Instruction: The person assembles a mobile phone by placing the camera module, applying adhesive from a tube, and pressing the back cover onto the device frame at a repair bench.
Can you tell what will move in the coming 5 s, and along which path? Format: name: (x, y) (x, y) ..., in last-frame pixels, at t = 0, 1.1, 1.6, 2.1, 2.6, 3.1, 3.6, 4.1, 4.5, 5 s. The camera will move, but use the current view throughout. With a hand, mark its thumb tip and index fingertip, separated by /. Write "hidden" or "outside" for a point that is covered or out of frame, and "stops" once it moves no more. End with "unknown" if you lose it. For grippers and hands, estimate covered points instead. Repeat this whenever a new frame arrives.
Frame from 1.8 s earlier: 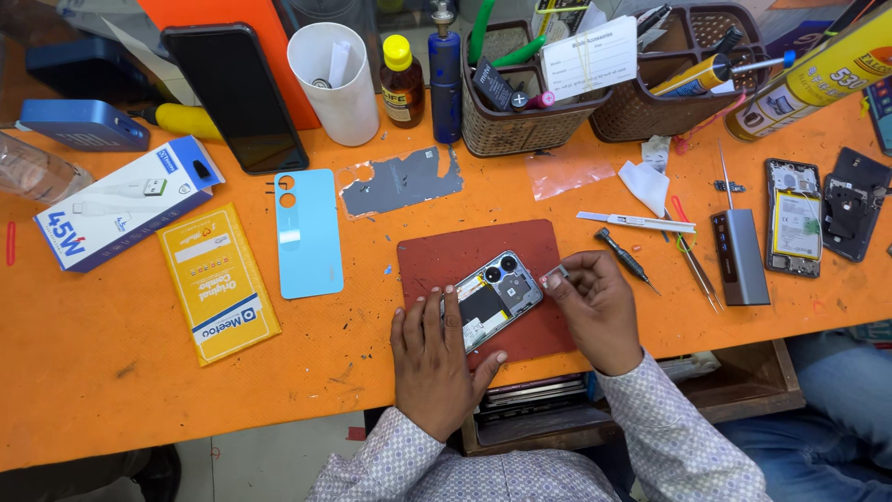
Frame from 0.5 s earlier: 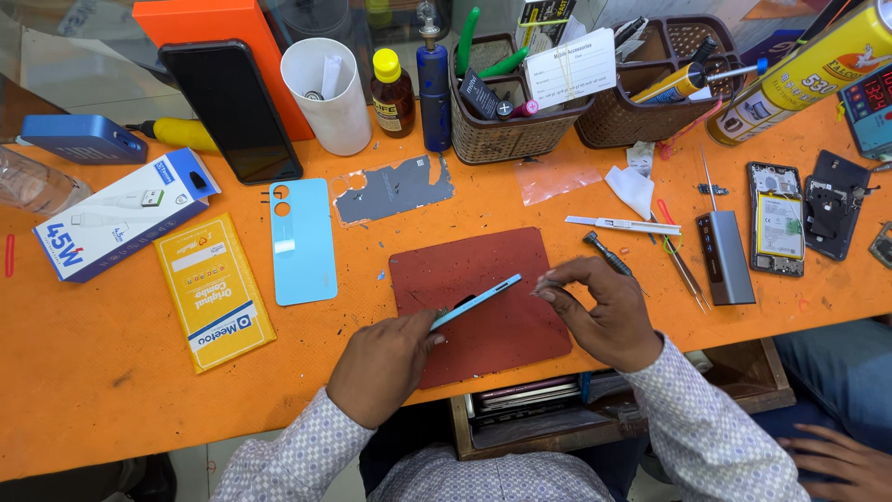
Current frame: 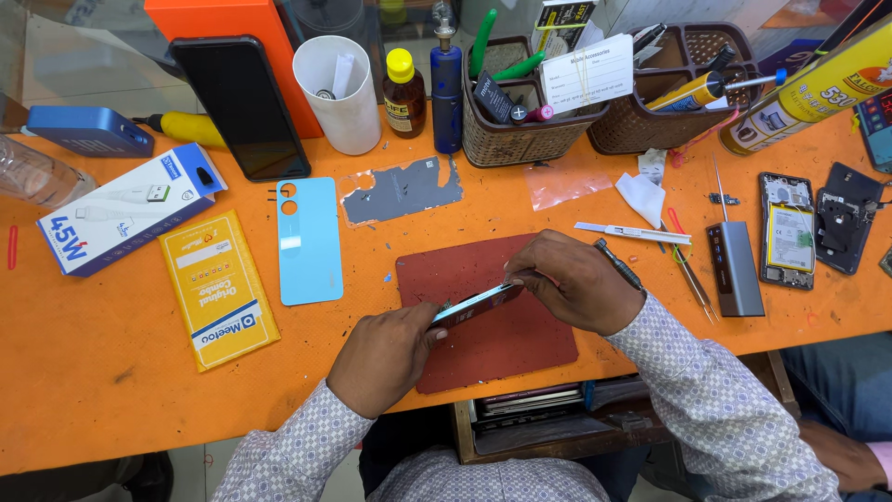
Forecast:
light blue smartphone with open back: (474, 305) (463, 287) (481, 312) (469, 309) (469, 313) (473, 319) (471, 308) (484, 337) (484, 341) (497, 307)
left hand: (441, 332)/(432, 320) (436, 314)/(420, 319) (452, 321)/(458, 288) (463, 296)/(475, 288) (441, 296)/(471, 291) (439, 301)/(474, 294) (461, 314)/(469, 302) (479, 333)/(486, 322) (484, 333)/(483, 315) (468, 356)/(462, 331)
right hand: (518, 284)/(514, 273) (559, 287)/(565, 273) (508, 342)/(496, 324) (498, 333)/(502, 295) (500, 336)/(505, 298) (504, 343)/(512, 299) (484, 382)/(488, 358) (517, 341)/(508, 339) (512, 343)/(503, 340) (513, 306)/(512, 300)

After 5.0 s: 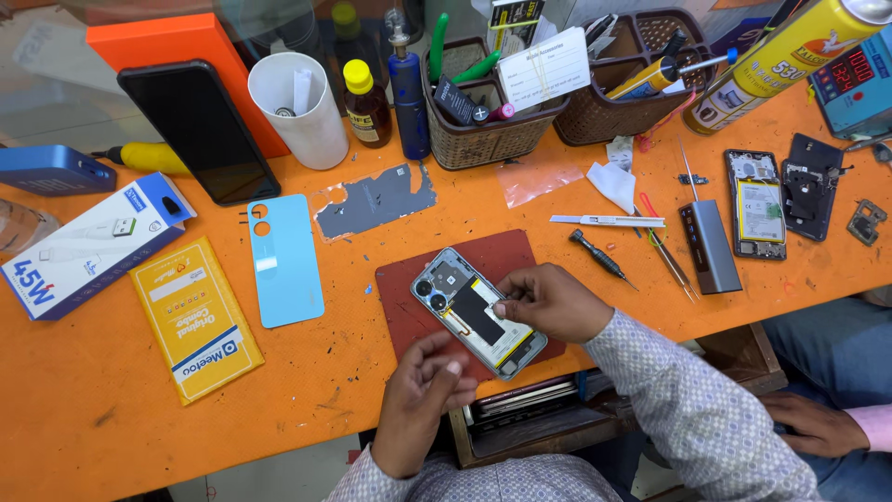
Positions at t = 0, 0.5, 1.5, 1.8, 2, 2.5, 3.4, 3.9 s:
left hand: (453, 364)/(446, 339) (479, 365)/(486, 318) (383, 378)/(372, 350) (0, 423)/outside (11, 439)/outside (194, 450)/(182, 378) (469, 274)/(467, 271) (471, 281)/(466, 278)
right hand: (494, 310)/(493, 303) (499, 306)/(498, 278) (749, 430)/(706, 403) (757, 433)/(710, 409) (752, 440)/(701, 411) (759, 441)/(713, 414) (815, 324)/(858, 280) (641, 68)/(673, 58)

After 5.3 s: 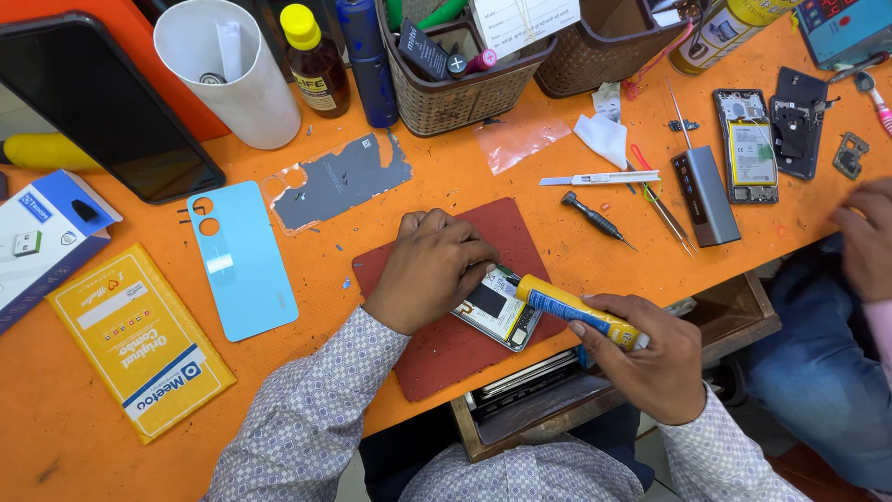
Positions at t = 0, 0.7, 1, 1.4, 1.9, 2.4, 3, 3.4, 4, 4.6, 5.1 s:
light blue phone back cover: (241, 261) (241, 261) (241, 261) (241, 261) (241, 261) (241, 261) (241, 261) (241, 261) (241, 261) (210, 240) (132, 277)
yellow and blue adhesive tube: (574, 310) (562, 305) (570, 312) (633, 256) (634, 246) (634, 246) (627, 234) (670, 203) outside stops
left hand: (488, 272)/(491, 262) (479, 270)/(488, 260) (475, 270)/(491, 260) (474, 270)/(490, 258) (468, 260)/(478, 249) (467, 259)/(478, 246) (468, 259)/(479, 246) (471, 253)/(476, 241) (459, 244)/(460, 230) (298, 242)/(209, 216) (171, 292)/(170, 293)
right hand: (580, 326)/(592, 298) (568, 322)/(574, 294) (572, 322)/(582, 297) (638, 263)/(656, 256) (532, 305)/(505, 270) (516, 317)/(494, 277) (625, 249)/(638, 214) (650, 219)/(688, 193) (671, 17)/(693, 13) (582, 295)/(584, 279) (588, 300)/(590, 289)

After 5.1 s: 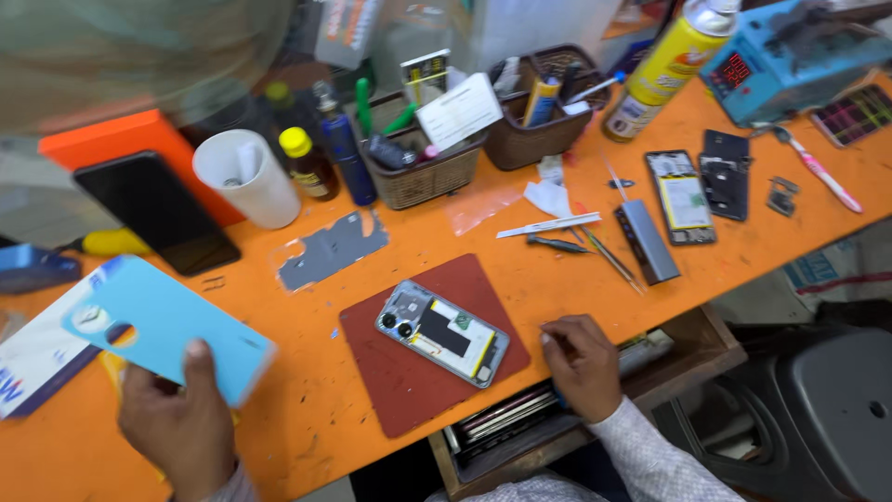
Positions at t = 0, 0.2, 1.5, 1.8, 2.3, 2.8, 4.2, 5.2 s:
light blue phone back cover: (170, 330) (390, 379) (400, 384) (433, 372) (347, 402) (398, 420) (380, 418) (335, 264)
left hand: (196, 346)/(195, 349) (377, 390)/(377, 368) (420, 393)/(436, 368) (412, 402)/(441, 372) (313, 412)/(368, 375) (402, 428)/(409, 407) (313, 420)/(399, 374) (301, 233)/(367, 245)
right hand: (548, 341)/(549, 332) (468, 407)/(461, 382) (441, 413)/(433, 397) (474, 388)/(455, 372) (431, 488)/(411, 465) (593, 267)/(600, 260) (529, 420)/(523, 403) (548, 394)/(550, 381)

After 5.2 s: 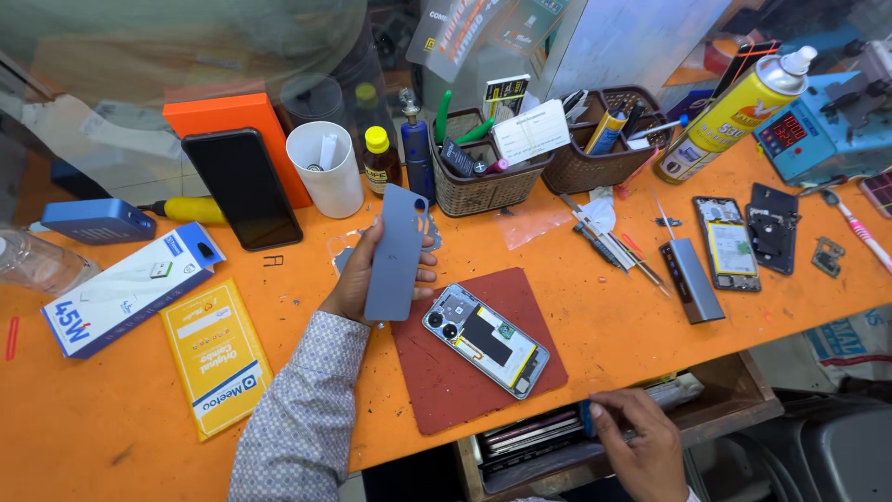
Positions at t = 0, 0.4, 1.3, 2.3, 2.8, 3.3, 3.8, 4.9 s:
light blue phone back cover: (396, 254) (372, 244) (358, 240) (377, 253) (378, 251) (381, 251) (389, 246) (392, 247)
banded stack of white cards: (531, 132) (531, 132) (531, 132) (531, 132) (531, 132) (531, 132) (524, 125) (524, 93)
left hand: (375, 218)/(429, 240) (350, 212)/(401, 228) (331, 208)/(385, 221) (354, 221)/(400, 231) (356, 218)/(403, 230) (362, 218)/(403, 230) (370, 214)/(409, 226) (377, 215)/(414, 227)
right hand: (594, 409)/(596, 397) (534, 413)/(533, 392) outside (531, 422)/(536, 393) (634, 398)/(628, 383) (581, 383)/(580, 374) (537, 149)/(536, 92) (550, 84)/(522, 58)

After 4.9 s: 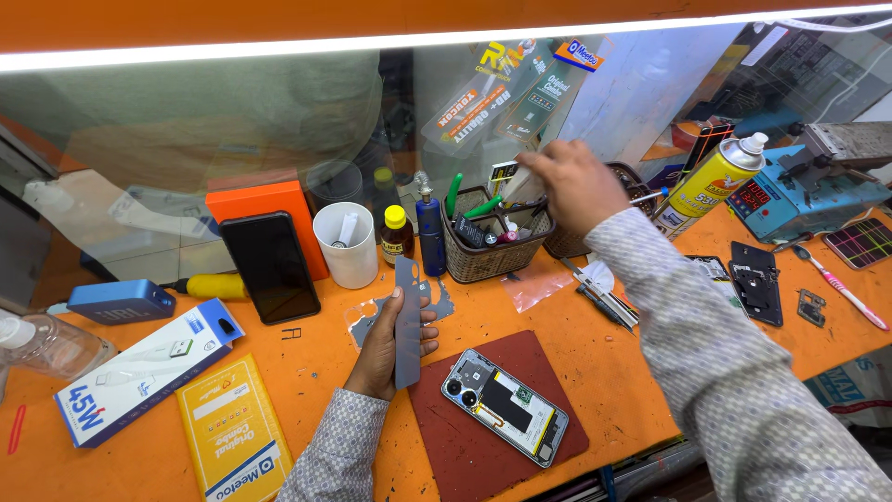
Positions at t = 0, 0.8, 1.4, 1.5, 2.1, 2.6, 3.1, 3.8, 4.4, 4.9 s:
light blue phone back cover: (407, 322) (413, 325) (410, 331) (408, 332) (413, 332) (414, 332) (416, 329) (424, 334) stops
white and yellow glue tube: hidden hidden (592, 372) (587, 371) (593, 375) (577, 371) (536, 369) (492, 379) (482, 391) (482, 394)
left hand: (394, 293)/(426, 301) (399, 296)/(430, 305) (395, 300)/(428, 310) (395, 301)/(428, 311) (399, 303)/(431, 312) (401, 304)/(434, 312) (404, 302)/(436, 313) (415, 306)/(445, 320) (420, 309)/(449, 323) (422, 310)/(451, 324)
right hand: (546, 174)/(521, 153) (515, 223)/(516, 217) (579, 330)/(577, 322) (598, 338)/(595, 325) (588, 386)/(588, 374) (587, 371)/(577, 373) (535, 371)/(531, 369) (483, 381)/(490, 374) (474, 392)/(478, 380) (477, 398)/(477, 387)

